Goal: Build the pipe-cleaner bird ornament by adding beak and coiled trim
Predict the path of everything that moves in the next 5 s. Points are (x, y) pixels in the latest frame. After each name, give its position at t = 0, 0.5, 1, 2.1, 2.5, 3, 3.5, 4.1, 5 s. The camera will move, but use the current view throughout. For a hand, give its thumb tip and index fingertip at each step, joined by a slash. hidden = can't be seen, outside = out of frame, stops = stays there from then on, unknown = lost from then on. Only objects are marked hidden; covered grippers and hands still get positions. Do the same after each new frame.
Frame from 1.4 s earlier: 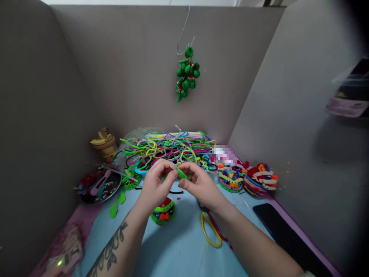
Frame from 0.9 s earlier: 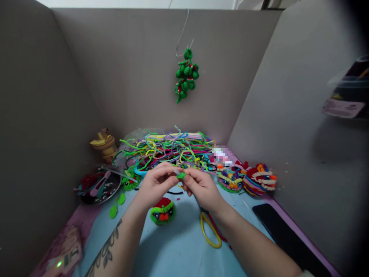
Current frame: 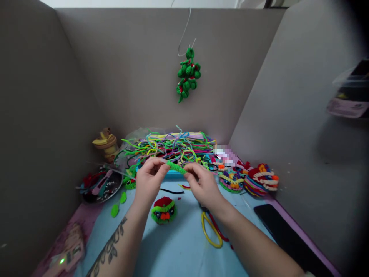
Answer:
green coiled pipe cleaner: (176, 168) (176, 177) (170, 171) (172, 173) (170, 168) (172, 170) stops
thin metal rod: (187, 173) (189, 185) (182, 177) (184, 182) (183, 174) (186, 176) stops
left hand: (167, 165)/(166, 164) (168, 174)/(167, 169) (160, 164)/(156, 169) (160, 165)/(162, 158) (159, 162)/(158, 164) (162, 169)/(161, 162) (158, 168)/(156, 171) (160, 172)/(162, 165) (159, 172)/(162, 163)
right hand: (186, 173)/(184, 175) (183, 178)/(185, 186) (178, 182)/(178, 175) (182, 179)/(184, 191) (181, 179)/(179, 177) (185, 176)/(185, 181) (182, 178)/(181, 176) (186, 177)/(186, 184) (184, 178)/(185, 180)

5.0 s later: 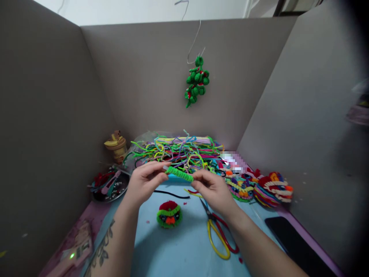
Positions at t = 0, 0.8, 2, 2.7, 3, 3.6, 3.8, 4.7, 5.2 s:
green coiled pipe cleaner: (180, 174) (179, 179) (180, 187) (170, 166) (170, 168) (171, 173) (172, 174) (177, 164) (175, 170)
thin metal rod: (194, 179) (192, 183) (194, 192) (187, 176) (187, 176) (184, 180) (185, 181) (192, 171) (192, 174)
left hand: (167, 174)/(170, 166) (166, 178)/(165, 178) (167, 183)/(165, 184) (166, 163)/(165, 158) (158, 159)/(162, 159) (160, 162)/(163, 164) (162, 163)/(164, 165) (168, 164)/(168, 157) (165, 171)/(164, 167)
right hand: (192, 182)/(192, 184) (188, 183)/(187, 187) (189, 187)/(189, 194) (191, 180)/(187, 178) (190, 179)/(187, 178) (187, 183)/(183, 184) (187, 182)/(183, 183) (197, 174)/(192, 174) (197, 176)/(192, 178)

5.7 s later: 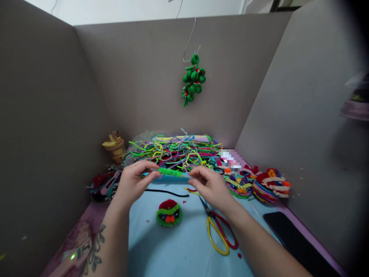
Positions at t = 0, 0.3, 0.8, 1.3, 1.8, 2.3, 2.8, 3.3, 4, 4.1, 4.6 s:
green coiled pipe cleaner: (171, 172) (172, 171) (172, 177) (172, 173) (174, 173) (174, 176) (178, 177) (182, 175) (187, 185) (185, 183) (186, 180)
left hand: (158, 171)/(159, 170) (157, 171)/(160, 166) (161, 177)/(159, 179) (159, 175)/(160, 170) (158, 176)/(160, 173) (161, 178)/(161, 177) (166, 182)/(169, 178) (178, 186)/(182, 170) (182, 184)/(183, 187) (182, 184)/(183, 182) (181, 181)/(181, 182)
right hand: (189, 180)/(190, 179) (193, 177)/(191, 178) (192, 177)/(189, 183) (194, 177)/(191, 176) (196, 175)/(192, 175) (194, 177)/(190, 178) (196, 176)/(192, 177) (192, 179)/(187, 177) (187, 181)/(189, 192) (187, 181)/(186, 186) (184, 183)/(181, 182)

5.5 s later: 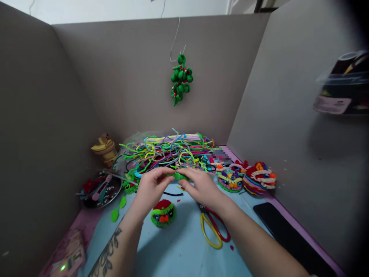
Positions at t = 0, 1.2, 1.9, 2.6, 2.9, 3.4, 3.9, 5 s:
green coiled pipe cleaner: (180, 176) (180, 179) (176, 177) (176, 178) (175, 177) (166, 164) (161, 163) (180, 175)
thin metal rod: (187, 176) (185, 178) hidden hidden hidden (183, 169) (176, 174) (187, 195)
left hand: (173, 178)/(175, 174) (178, 182)/(178, 179) (176, 181)/(177, 178) (176, 181)/(178, 178) (176, 180)/(178, 178) (161, 167)/(153, 153) (171, 169)/(169, 165) (169, 183)/(173, 178)
right hand: (180, 181)/(175, 174) (184, 179)/(182, 178) (184, 178)/(178, 178) (183, 177)/(178, 175) (182, 177)/(177, 176) (188, 173)/(181, 168) (180, 179)/(176, 178) (193, 195)/(190, 186)

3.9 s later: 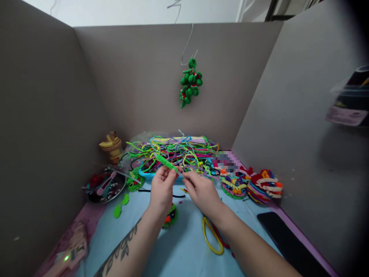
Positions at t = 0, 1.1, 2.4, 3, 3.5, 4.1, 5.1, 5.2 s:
green coiled pipe cleaner: (167, 163) (185, 177) (197, 220) (198, 224) (200, 226) (201, 228) (190, 219) (189, 221)
thin metal rod: (181, 175) (191, 197) (193, 202) stops
left hand: (177, 170)/(175, 166) (173, 183)/(178, 179) (184, 220)/(186, 217) (189, 226)/(189, 221) (188, 227)/(190, 225) (189, 230)/(194, 230) (186, 223)/(187, 218) (188, 225)/(188, 218)
right hand: (185, 180)/(181, 179) (196, 198)/(194, 188) (199, 221)/(196, 218) (196, 225)/(193, 222) (194, 228)/(193, 222) (196, 227)/(193, 229) (199, 224)/(197, 217) (199, 224)/(197, 220)

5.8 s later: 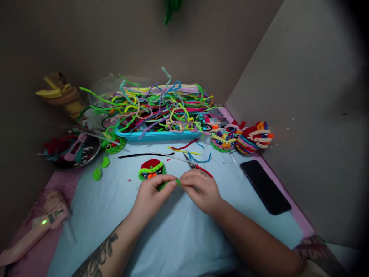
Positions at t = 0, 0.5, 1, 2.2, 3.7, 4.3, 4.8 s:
green coiled pipe cleaner: (173, 182) (176, 181) (175, 183) (177, 182) (180, 181) (182, 178) (175, 176)
left hand: (175, 183)/(178, 181) (175, 185)/(176, 181) (177, 186)/(176, 180) (174, 183)/(174, 180) (175, 184)/(176, 181) (169, 179)/(170, 176) (169, 180)/(170, 174)
right hand: (183, 183)/(178, 186) (180, 181)/(180, 181) (181, 184)/(178, 178) (181, 183)/(176, 182) (180, 182)/(177, 181) (181, 180)/(178, 173) (184, 178)/(183, 171)

